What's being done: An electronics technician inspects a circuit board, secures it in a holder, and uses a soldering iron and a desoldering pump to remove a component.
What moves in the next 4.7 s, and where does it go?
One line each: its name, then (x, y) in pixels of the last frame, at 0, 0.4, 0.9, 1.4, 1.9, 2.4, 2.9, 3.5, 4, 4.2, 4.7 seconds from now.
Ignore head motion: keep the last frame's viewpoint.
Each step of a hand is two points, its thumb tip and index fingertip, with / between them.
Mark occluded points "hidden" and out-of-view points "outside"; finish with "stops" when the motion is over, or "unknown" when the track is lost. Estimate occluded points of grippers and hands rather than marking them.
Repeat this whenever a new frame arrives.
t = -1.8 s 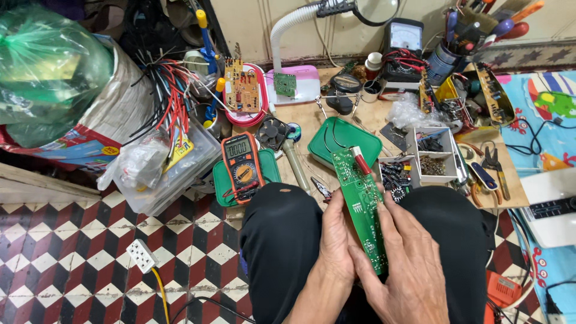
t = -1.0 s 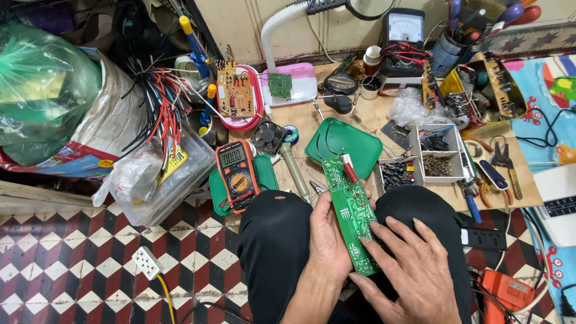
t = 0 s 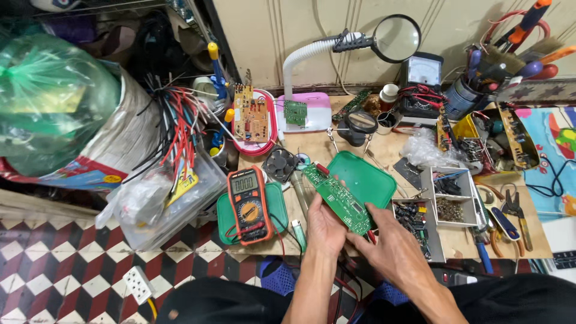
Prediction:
long green circuit board: (338, 199) (344, 178) (342, 171) (341, 169) (341, 173) (342, 173) (344, 172) (345, 168) (343, 163) stops
left hand: (324, 185)/(333, 178) (327, 177)/(326, 175) (331, 173)/(322, 171) (331, 170)/(318, 167) (330, 175)/(318, 172) (332, 177)/(318, 174) (329, 178)/(319, 178) (329, 172)/(326, 176) (324, 170)/(323, 175) stops
right hand: (350, 236)/(368, 202) (371, 202)/(371, 168) (363, 147)/(363, 151) (361, 151)/(363, 153) (372, 156)/(373, 159) (372, 157)/(374, 161) (371, 152)/(373, 160) (381, 158)/(379, 158) (347, 175)/(347, 165) stops

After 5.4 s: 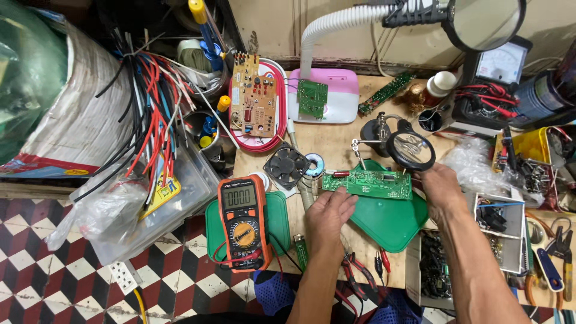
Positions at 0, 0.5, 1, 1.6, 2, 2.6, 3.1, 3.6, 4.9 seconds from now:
long green circuit board: (367, 184) (358, 188) (381, 255) (395, 285) (401, 270) (407, 291) (397, 283) (394, 271) (379, 204)
left hand: (344, 187)/(343, 194) (332, 189)/(332, 194) (353, 248)/(350, 241) (364, 312)/(384, 266) (357, 315)/(375, 266) (369, 295)/(379, 253) (393, 310)/(381, 259) (386, 277)/(365, 237) (354, 196)/(352, 202)
right hand: (411, 161)/(410, 164) (410, 157)/(410, 164) (386, 288)/(397, 245) (419, 312)/(405, 266) (425, 316)/(412, 266) (434, 294)/(397, 283) (414, 299)/(401, 258) (394, 307)/(419, 268) unknown

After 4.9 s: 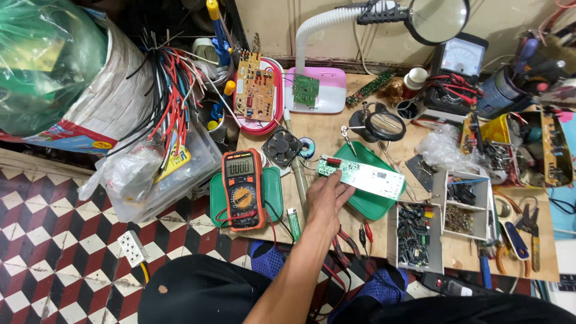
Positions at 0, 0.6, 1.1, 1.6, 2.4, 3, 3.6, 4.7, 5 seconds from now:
long green circuit board: (362, 176) (356, 169) (356, 172) (356, 169) (353, 171) (352, 170) (353, 167) (359, 172) (358, 173)
left hand: (340, 169)/(339, 176) (340, 166)/(335, 172) (338, 170)/(334, 172) (340, 169)/(335, 171) (336, 172)/(331, 173) (337, 172)/(332, 174) (335, 168)/(329, 173) (343, 181)/(346, 185) (342, 179)/(345, 188)

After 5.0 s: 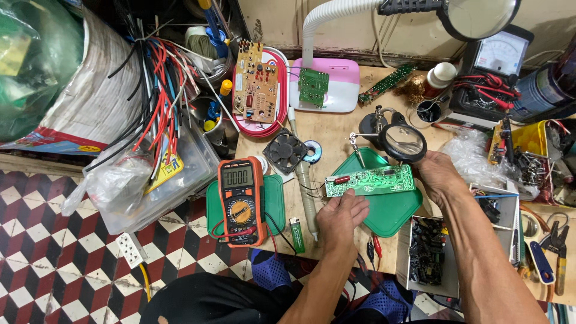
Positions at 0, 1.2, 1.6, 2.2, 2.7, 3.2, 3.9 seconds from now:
long green circuit board: (370, 182) (369, 175) (371, 176) (374, 173) (365, 163) (353, 158) (339, 156)
left hand: (351, 188)/(354, 198) (352, 179)/(356, 187) (352, 186)/(354, 198) (343, 172)/(345, 162) (344, 171)/(344, 163) (340, 176)/(338, 155) (339, 175)/(333, 147)
right hand: (398, 153)/(401, 157) (415, 155)/(414, 156) (361, 188)/(359, 179) (355, 190)/(352, 184) (354, 194)/(354, 181) (353, 191)/(352, 171) (360, 191)/(356, 175)

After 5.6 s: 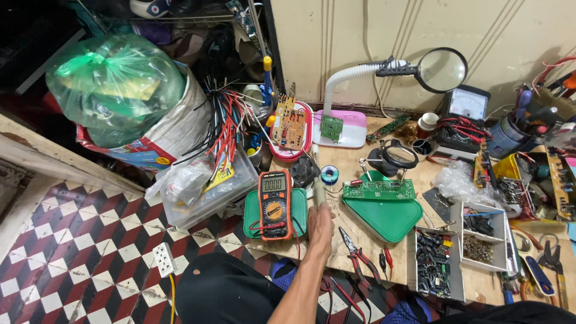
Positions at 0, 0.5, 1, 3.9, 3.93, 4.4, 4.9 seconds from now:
beige desoldering pump: (319, 187) (366, 181) (370, 247) hidden hidden hidden (219, 198)
left hand: (326, 205)/(328, 208) (350, 225)/(342, 214) (332, 258)/(331, 236) unknown

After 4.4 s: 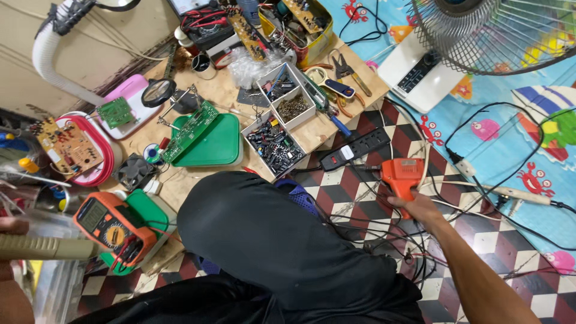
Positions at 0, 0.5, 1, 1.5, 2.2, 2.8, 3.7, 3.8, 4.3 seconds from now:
beige desoldering pump: hidden outside outside outside outside outside (23, 228) (29, 222) (53, 205)
orange soldering gun: (401, 180) (432, 170) (373, 97) (322, 97) (323, 98) (333, 90) (301, 110) (275, 113) (252, 118)
right hand: (389, 198)/(401, 201) (427, 197)/(433, 213) (340, 130)/(337, 113) (311, 118)/(319, 113) (308, 119)/(312, 116) (312, 116)/(326, 114) (285, 132)/(285, 91) (260, 142)/(261, 106) (241, 145)/(242, 132)

